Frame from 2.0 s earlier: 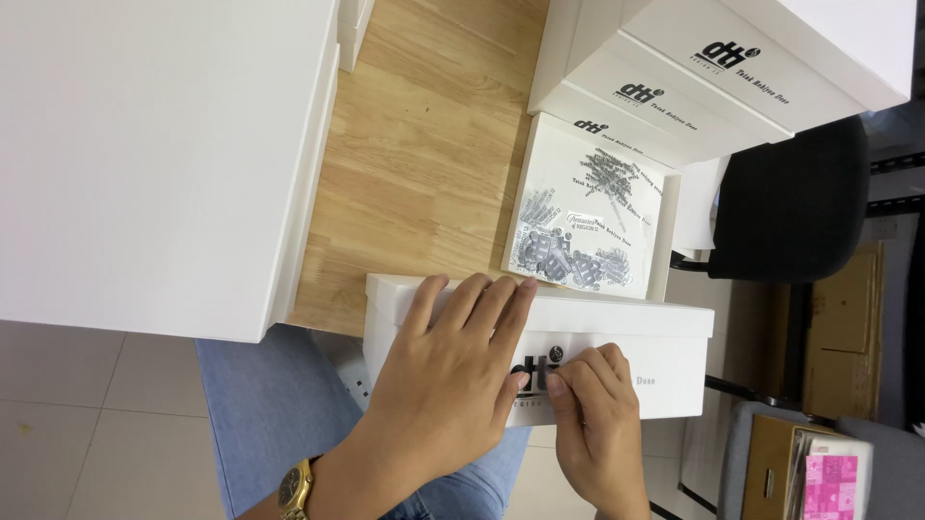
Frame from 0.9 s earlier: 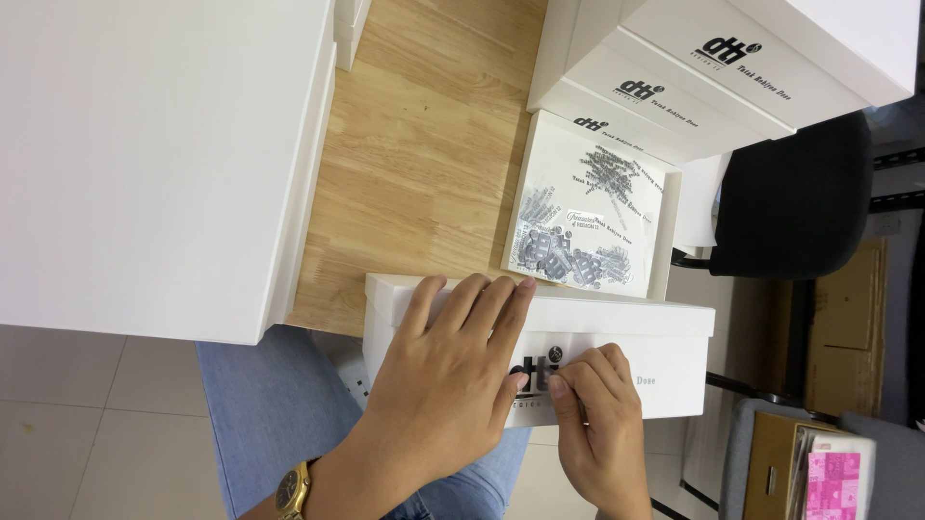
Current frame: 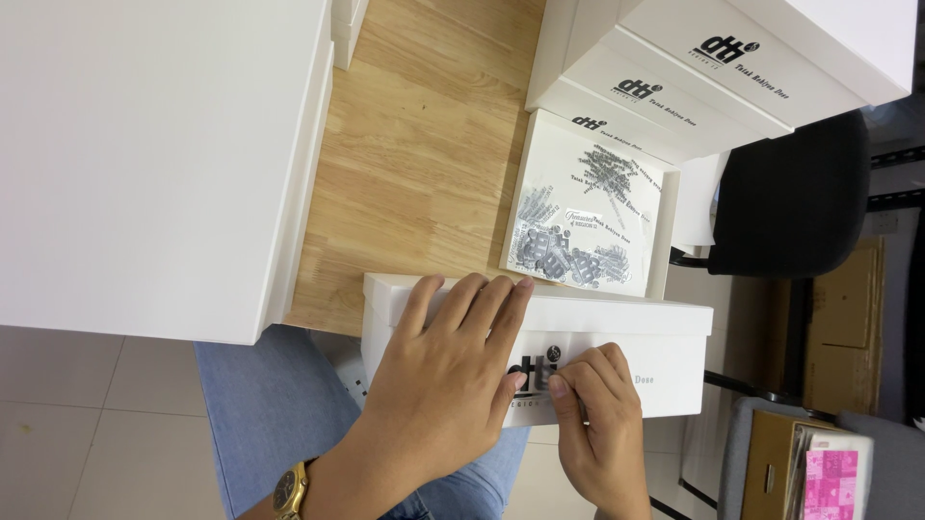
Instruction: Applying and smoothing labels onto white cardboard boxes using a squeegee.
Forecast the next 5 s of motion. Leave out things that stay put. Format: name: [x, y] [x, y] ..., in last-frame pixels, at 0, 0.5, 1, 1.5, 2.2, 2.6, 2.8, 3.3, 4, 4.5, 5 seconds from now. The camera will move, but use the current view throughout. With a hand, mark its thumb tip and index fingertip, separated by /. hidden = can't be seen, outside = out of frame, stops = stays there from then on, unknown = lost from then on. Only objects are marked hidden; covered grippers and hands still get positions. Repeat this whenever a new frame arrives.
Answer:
left hand: [520, 375]/[522, 282] [521, 372]/[524, 281] [520, 374]/[524, 284] [520, 374]/[523, 283] [525, 375]/[523, 282] [530, 391]/[524, 279] stops
right hand: [560, 375]/[554, 400] [562, 375]/[556, 399] [564, 377]/[560, 405] [566, 380]/[566, 410] [564, 385]/[566, 412] [549, 395]/[550, 410] [553, 395]/[557, 415] [556, 394]/[563, 417] [558, 392]/[565, 418] [559, 395]/[566, 418] [563, 394]/[573, 419]

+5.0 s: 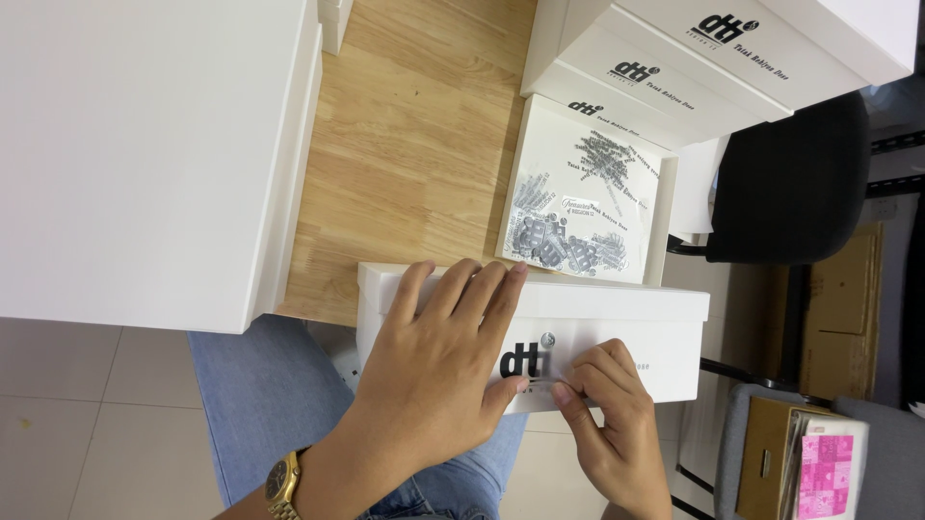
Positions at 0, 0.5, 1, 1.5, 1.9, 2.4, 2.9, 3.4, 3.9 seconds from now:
left hand: [525, 378]/[517, 266] [526, 381]/[518, 267] [523, 381]/[516, 266] [528, 391]/[518, 268] [530, 391]/[519, 266] [528, 398]/[517, 269] stops

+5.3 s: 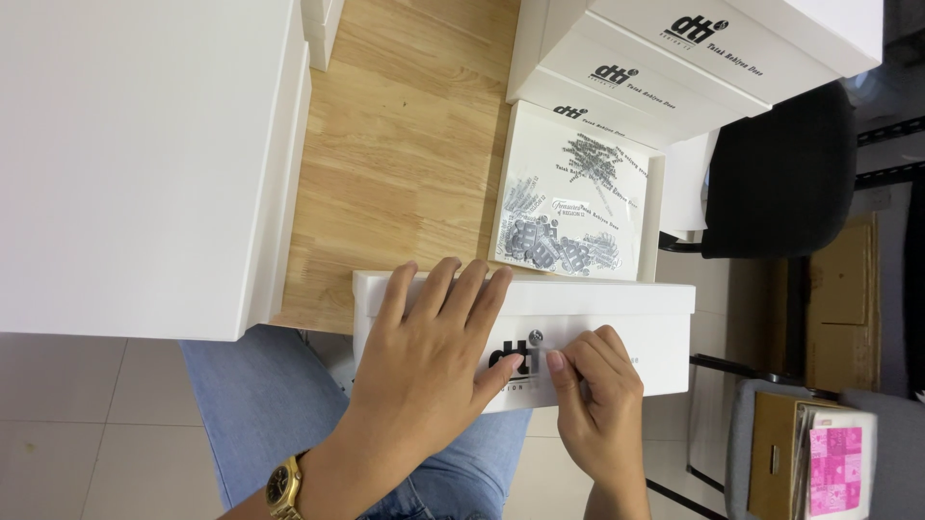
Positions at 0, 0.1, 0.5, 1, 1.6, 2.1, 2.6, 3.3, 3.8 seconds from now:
clear label transfer film: [555, 354] [555, 354] [558, 352] [560, 355] [561, 360] [561, 364] [562, 370] stops
right hand: [557, 351]/[562, 388] [557, 351]/[565, 390] [561, 352]/[567, 390] [563, 355]/[567, 395] [564, 358]/[571, 399] [565, 359]/[574, 401] [565, 365]/[571, 401] [563, 371]/[571, 405] [562, 376]/[568, 406]

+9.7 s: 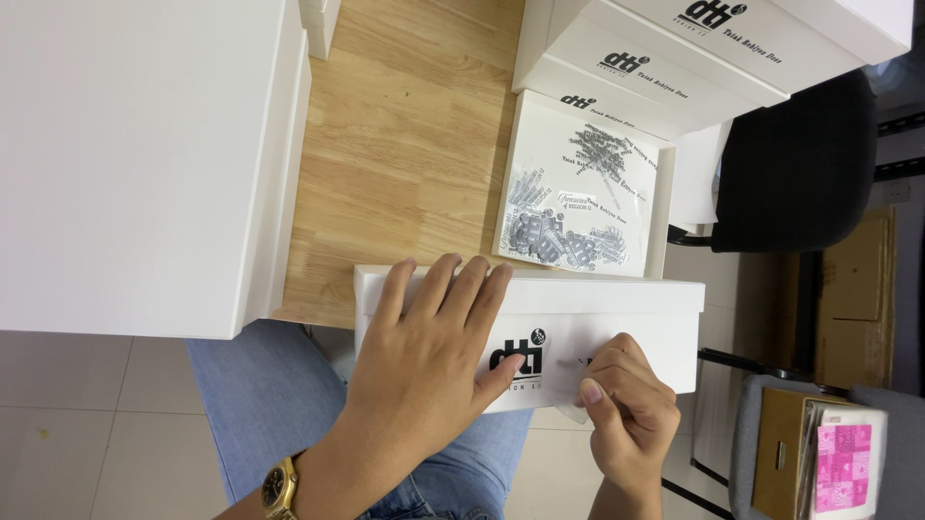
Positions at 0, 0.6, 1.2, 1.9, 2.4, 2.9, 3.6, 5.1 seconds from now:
white cardboard box with dti logo: [528, 334] [527, 334] [528, 334] [530, 333] [538, 337] [563, 347] [562, 345] [528, 328]
clear label transfer film: [578, 377] [579, 378] [580, 380] [584, 381] [660, 402] [652, 358] [647, 329] hidden
left hand: [520, 354]/[501, 267] [519, 354]/[498, 266] [519, 354]/[499, 266] [519, 353]/[501, 266] [511, 333]/[511, 263] [525, 329]/[540, 269] [537, 344]/[536, 267] [499, 389]/[503, 297]
right hand: [588, 379]/[584, 412] [590, 380]/[586, 412] [591, 379]/[590, 412] [596, 380]/[594, 412] [694, 411]/[671, 423] [668, 395]/[668, 385] [632, 344]/[629, 334] [578, 457]/[627, 435]

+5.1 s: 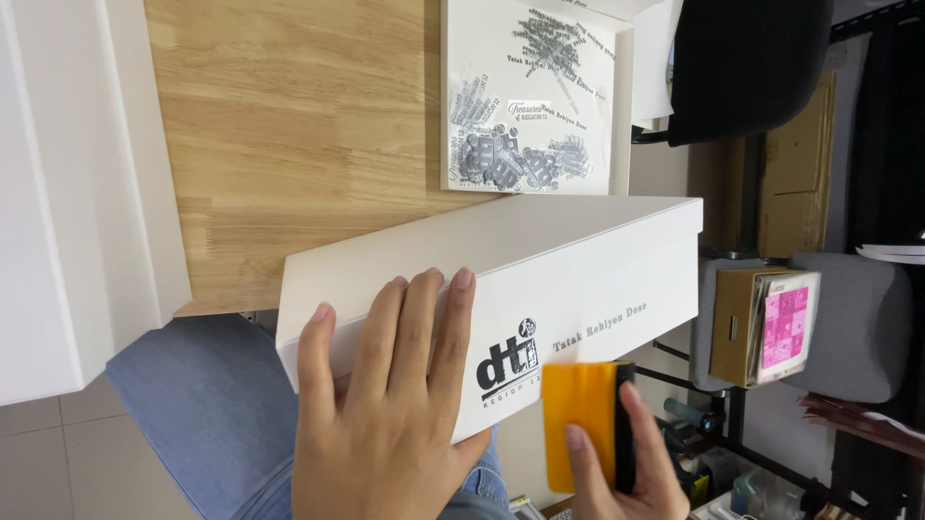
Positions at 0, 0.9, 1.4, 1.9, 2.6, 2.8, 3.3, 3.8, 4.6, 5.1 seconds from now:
white cardboard box with dti logo: [499, 303] [501, 301] [498, 303] [497, 305] [495, 302] [494, 301] [494, 300] [503, 308] [515, 310] [540, 335]
orange squeegee with black edge: [587, 428] [571, 438] [568, 407] [567, 383] [575, 373] [575, 371] [537, 409] [564, 398] [545, 405] [612, 371]
left hand: [473, 380]/[459, 272] [470, 375]/[461, 273] [466, 394]/[459, 272] [467, 402]/[459, 274] [471, 405]/[457, 271] [465, 407]/[457, 268] [466, 400]/[454, 268] [467, 404]/[457, 272] [474, 403]/[459, 278] [487, 416]/[476, 289]
right hand: [574, 426]/[627, 391] [558, 440]/[608, 405] [554, 409]/[607, 375] [553, 385]/[608, 348] [559, 373]/[618, 336] [561, 376]/[616, 335] [519, 409]/[569, 367] [547, 396]/[600, 363] [526, 411]/[580, 367] [598, 373]/[644, 328]

